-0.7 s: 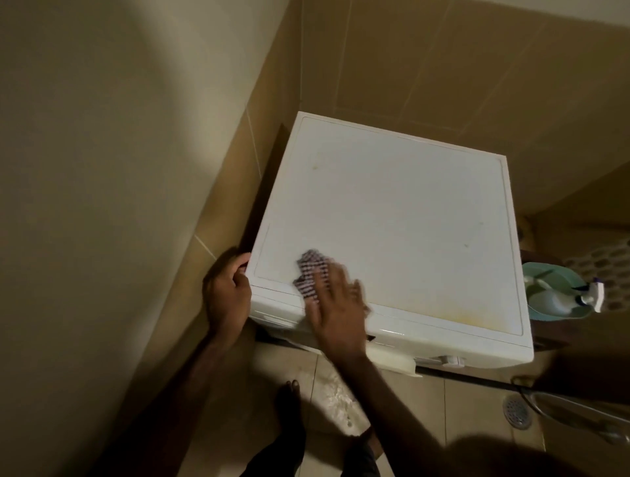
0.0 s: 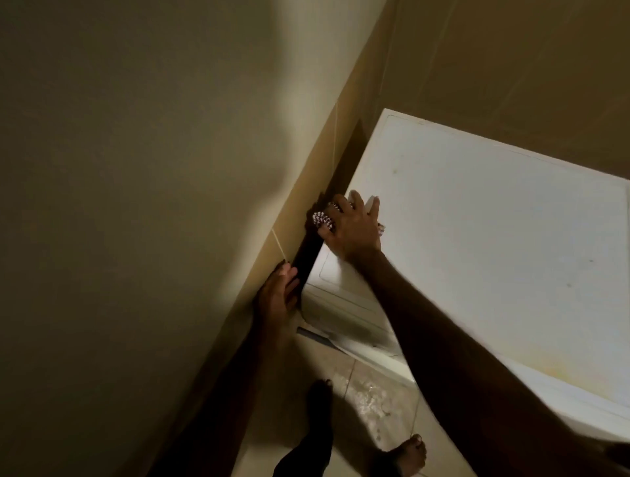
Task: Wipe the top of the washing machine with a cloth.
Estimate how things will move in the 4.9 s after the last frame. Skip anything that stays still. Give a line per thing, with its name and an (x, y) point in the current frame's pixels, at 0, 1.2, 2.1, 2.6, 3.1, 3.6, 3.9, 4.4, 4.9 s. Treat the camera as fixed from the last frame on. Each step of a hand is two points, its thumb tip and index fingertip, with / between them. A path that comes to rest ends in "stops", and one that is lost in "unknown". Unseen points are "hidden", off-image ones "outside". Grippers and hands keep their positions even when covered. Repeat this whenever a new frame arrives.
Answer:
checkered cloth: (333, 218) (332, 277) (479, 324) (382, 253) (459, 326) (550, 360) (468, 328) outside (620, 365)
left hand: (283, 275)/(288, 267) (289, 291)/(281, 277) (313, 283)/(316, 271) (324, 283)/(319, 264) (389, 302)/(404, 287) (402, 308)/(417, 294) (443, 320)/(459, 308) (481, 330)/(494, 321) (476, 327)/(493, 322)
right hand: (317, 232)/(329, 216) (290, 287)/(297, 264) (462, 340)/(487, 328) (395, 280)/(404, 258) (451, 356)/(462, 329) (503, 371)/(522, 354) (448, 356)/(462, 330) (604, 321)/(623, 303) (588, 380)/(610, 357)

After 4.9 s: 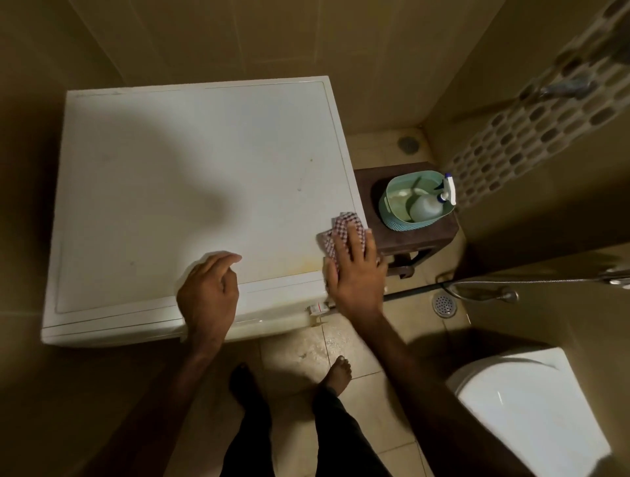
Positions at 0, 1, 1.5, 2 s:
checkered cloth: (345, 235) (418, 270) (422, 196) (420, 191)
left hand: (222, 272)/(236, 259) (435, 232)/(408, 251) (430, 193)/(426, 191) (412, 188)/(403, 192)
right hand: (330, 259)/(340, 232) (410, 258)/(412, 251) (416, 203)/(436, 173) (424, 203)/(428, 194)

